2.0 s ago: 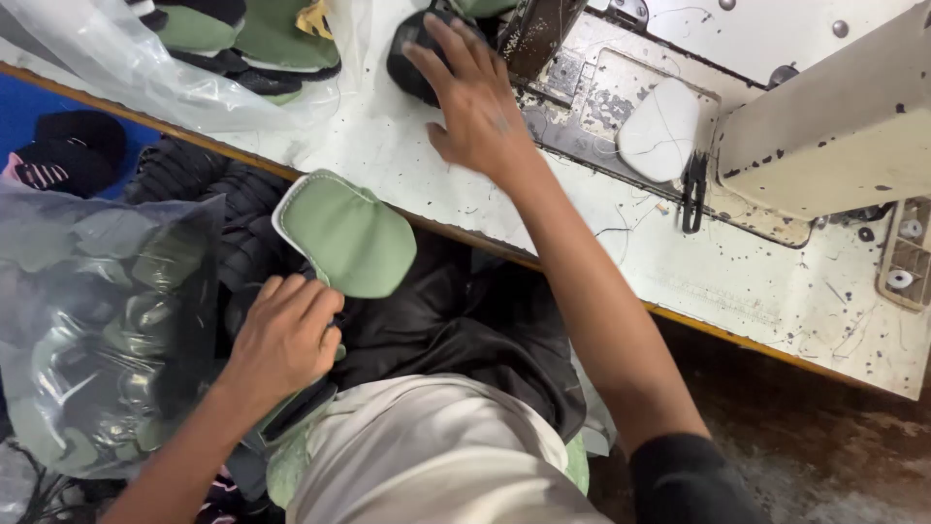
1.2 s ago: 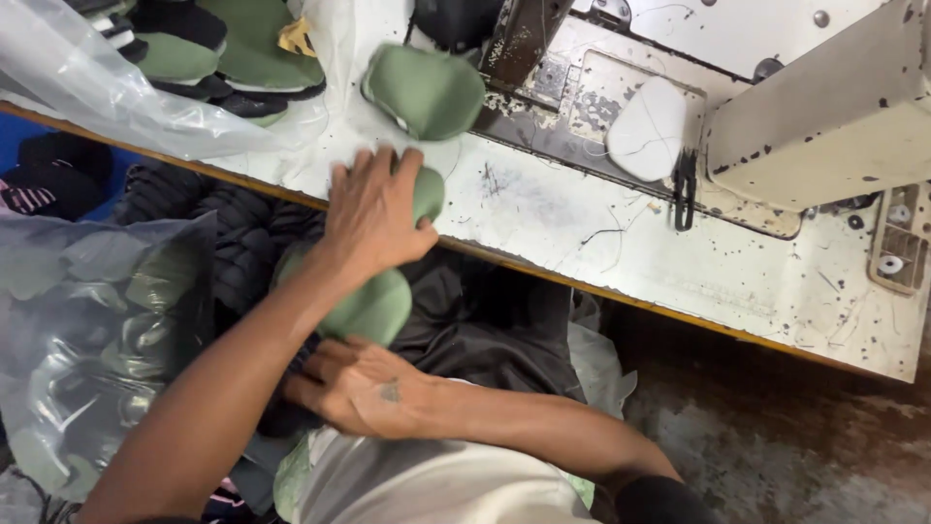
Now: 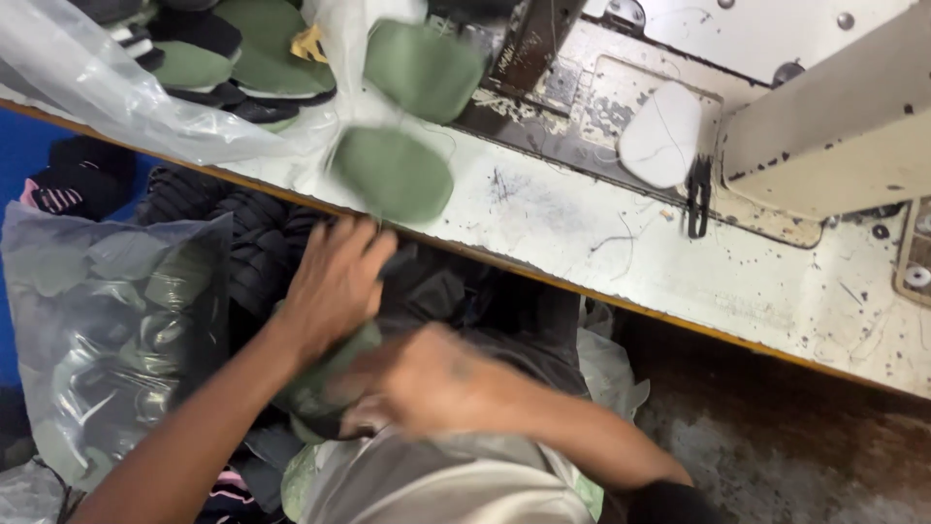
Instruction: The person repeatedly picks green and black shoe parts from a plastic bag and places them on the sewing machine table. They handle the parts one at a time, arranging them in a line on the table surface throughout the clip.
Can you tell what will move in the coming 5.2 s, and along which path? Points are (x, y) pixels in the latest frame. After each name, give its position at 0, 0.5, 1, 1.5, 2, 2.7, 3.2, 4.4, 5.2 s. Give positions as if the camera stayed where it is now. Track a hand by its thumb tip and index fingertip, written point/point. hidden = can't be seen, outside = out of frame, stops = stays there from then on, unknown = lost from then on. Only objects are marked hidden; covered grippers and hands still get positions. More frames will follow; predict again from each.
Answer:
thread-linked chain of green and black shoe parts: (381, 196) (359, 222) (408, 221) (384, 210) (403, 176) (414, 170) (367, 168) (390, 144) (420, 146)
left hand: (375, 284)/(388, 239) (286, 419)/(290, 380) (382, 250)/(423, 208) (295, 410)/(298, 345) (392, 271)/(415, 213) (434, 240)/(427, 147) (360, 313)/(363, 260) (360, 310)/(348, 282) (375, 273)/(398, 210)
right hand: (361, 416)/(354, 387) (403, 271)/(373, 236) (391, 422)/(357, 397) (430, 246)/(411, 206) (403, 415)/(370, 396) (372, 380)/(353, 348) (377, 96)/(398, 21) (374, 148)/(380, 89) (405, 48)/outside

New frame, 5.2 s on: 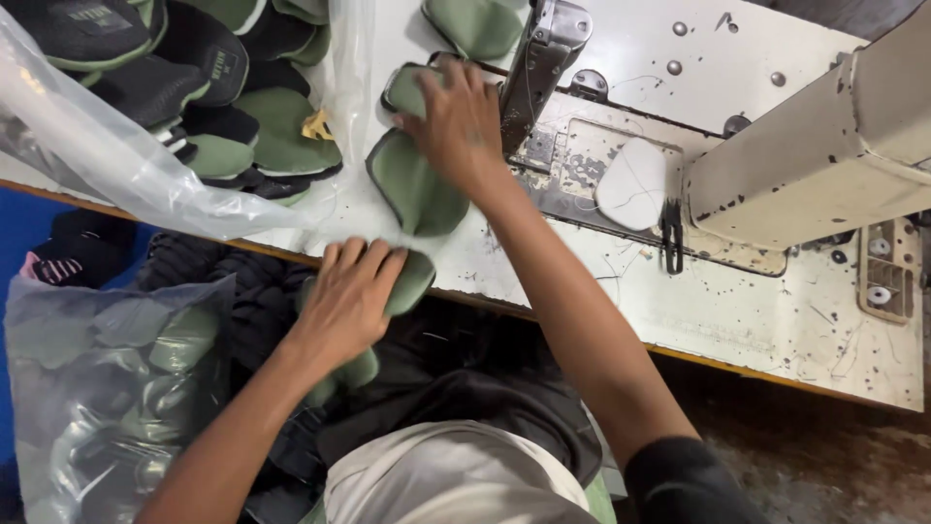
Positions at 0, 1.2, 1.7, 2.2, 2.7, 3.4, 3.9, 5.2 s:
thread-linked chain of green and black shoe parts: (415, 196) (414, 162) (350, 214) (384, 171) (393, 186) (416, 183) (381, 163) (427, 176)
left hand: (380, 308)/(398, 251) (477, 147)/(448, 59) (333, 311)/(333, 269) (449, 194)/(430, 125) (385, 317)/(380, 284) (424, 220)/(414, 153) (353, 380)/(362, 319) (347, 377)/(343, 321)
right hand: (399, 119)/(418, 72) (322, 342)/(326, 278) (370, 156)/(385, 95) (322, 308)/(324, 274) (382, 163)/(407, 93) (335, 399)/(315, 371) (363, 180)/(378, 118) (351, 250)/(367, 221)

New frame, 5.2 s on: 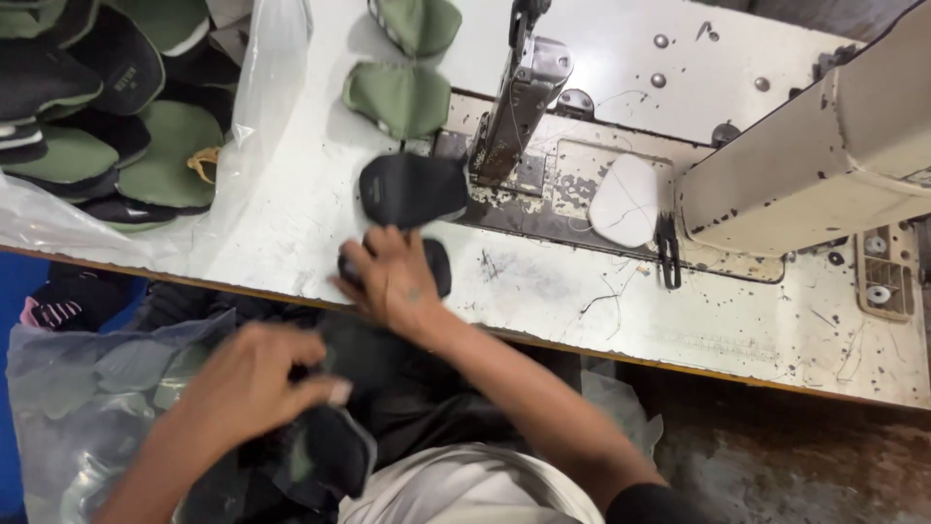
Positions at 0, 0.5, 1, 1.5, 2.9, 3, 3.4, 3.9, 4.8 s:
thread-linked chain of green and black shoe parts: (407, 204) (373, 217) (332, 208) (337, 199) (347, 231) (337, 212) (346, 240) (356, 221) (336, 222)
left hand: (334, 416)/(328, 357) (376, 251)/(379, 193) (293, 504)/(303, 425) (383, 228)/(367, 176) (329, 353)/(323, 292) (308, 399)/(305, 340) (301, 400)/(290, 371) (355, 322)/(337, 287) (399, 252)/(362, 199)
right hand: (334, 283)/(349, 252) (343, 393)/(336, 351) (320, 243)/(338, 186) (310, 435)/(287, 393) (362, 318)/(369, 278) (357, 226)/(366, 168) (304, 350)/(304, 324) (350, 315)/(347, 291) (306, 456)/(272, 427)

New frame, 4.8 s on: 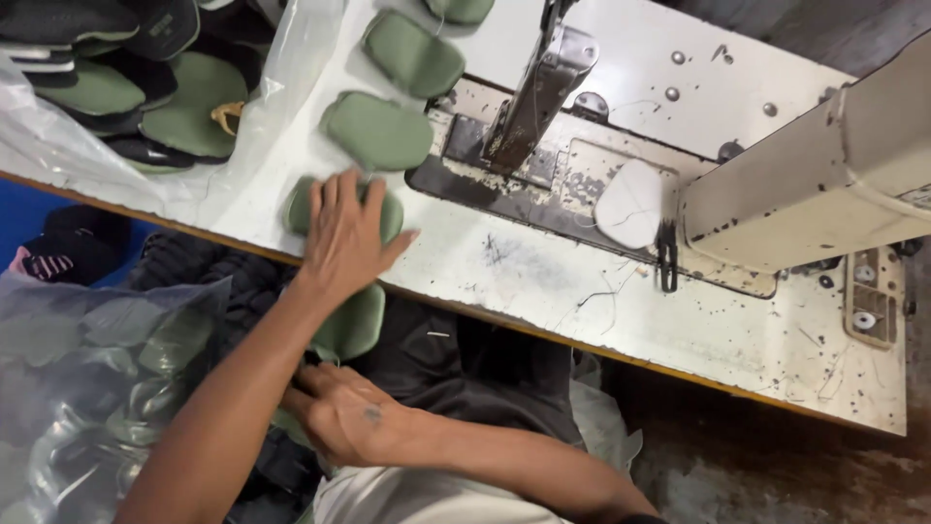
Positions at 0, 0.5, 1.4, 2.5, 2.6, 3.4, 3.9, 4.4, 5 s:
thread-linked chain of green and black shoe parts: (356, 201) (318, 258) (381, 203) (396, 224) (387, 221) (401, 244) (340, 225) (386, 208) (361, 236)
left hand: (413, 238)/(383, 182) (327, 367)/(318, 324) (406, 219)/(382, 160) (287, 375)/(280, 353) (296, 326)/(288, 307) (414, 223)/(400, 222) (254, 420)/(256, 410) (418, 235)/(395, 171) (288, 397)/(288, 348)
right hand: (307, 429)/(275, 397) (378, 195)/(379, 162) (299, 367)/(281, 345) (381, 265)/(398, 221) (373, 297)/(374, 268) (360, 452)/(345, 423) (333, 250)/(350, 199) (311, 405)/(288, 371) (351, 253)/(365, 210)

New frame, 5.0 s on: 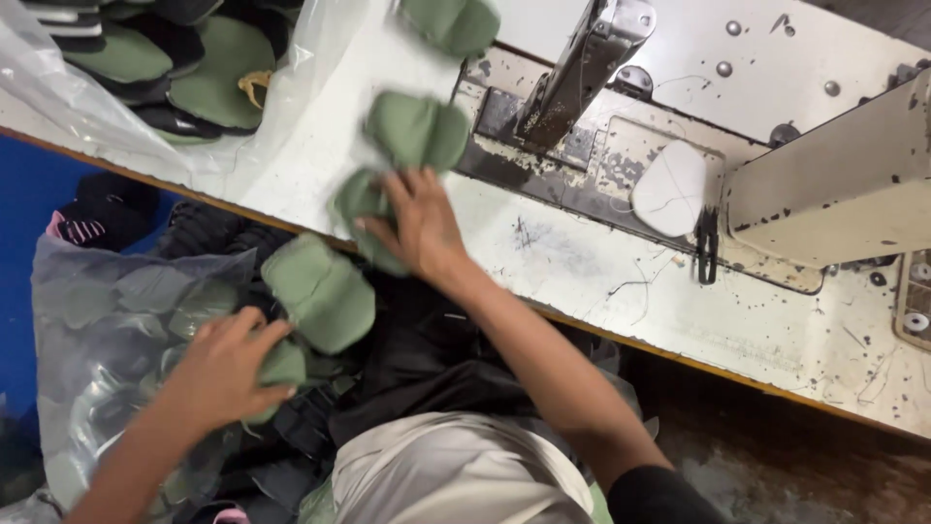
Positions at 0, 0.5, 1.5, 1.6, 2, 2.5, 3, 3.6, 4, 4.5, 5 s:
thread-linked chain of green and black shoe parts: (371, 211) (385, 155) (414, 164) (412, 171) (415, 168) (364, 172) (402, 185) (385, 173) (391, 207) (406, 187) (401, 182)
left hand: (290, 373)/(291, 323) (457, 181)/(420, 129) unknown
right hand: (361, 228)/(376, 183) (350, 398)/(318, 365) (379, 254)/(385, 230) (376, 272)/(379, 248) (330, 366)/(315, 340) (368, 184)/(381, 130) (348, 359)/(331, 344) (375, 169)/(392, 116) (365, 318)/(348, 283) (409, 254)/(404, 230) (376, 277)/(368, 242)

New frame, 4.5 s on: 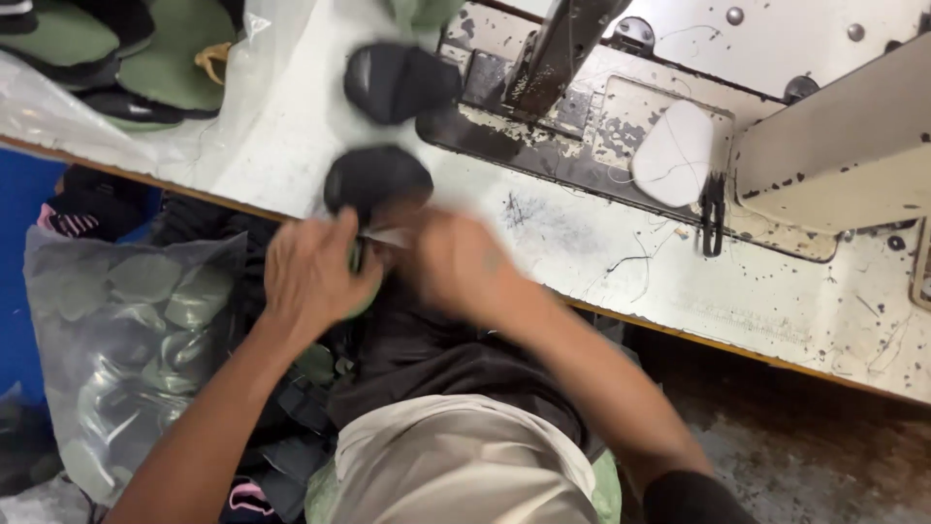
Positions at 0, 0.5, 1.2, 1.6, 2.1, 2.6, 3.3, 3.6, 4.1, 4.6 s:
thread-linked chain of green and black shoe parts: (378, 182) (372, 178) (366, 171) (379, 174) (357, 187) (345, 187) (340, 163) (391, 173) (365, 157) (319, 192)
left hand: (371, 249)/(346, 236) (324, 289)/(298, 270) (351, 345)/(328, 337) (367, 245)/(327, 200) (347, 340)/(332, 308) (353, 239)/(316, 197) (301, 360)/(282, 354) (267, 385)/(258, 365) (383, 180)/(332, 141) (285, 370)/(276, 357)
right hand: (385, 259)/(378, 231) (353, 282)/(341, 246) (339, 187)/(346, 118) (338, 367)/(312, 339) (349, 204)/(355, 151) (305, 386)/(271, 360) (325, 204)/(329, 134) (349, 313)/(364, 303) (307, 488)/(279, 471) (307, 231)/(303, 162)

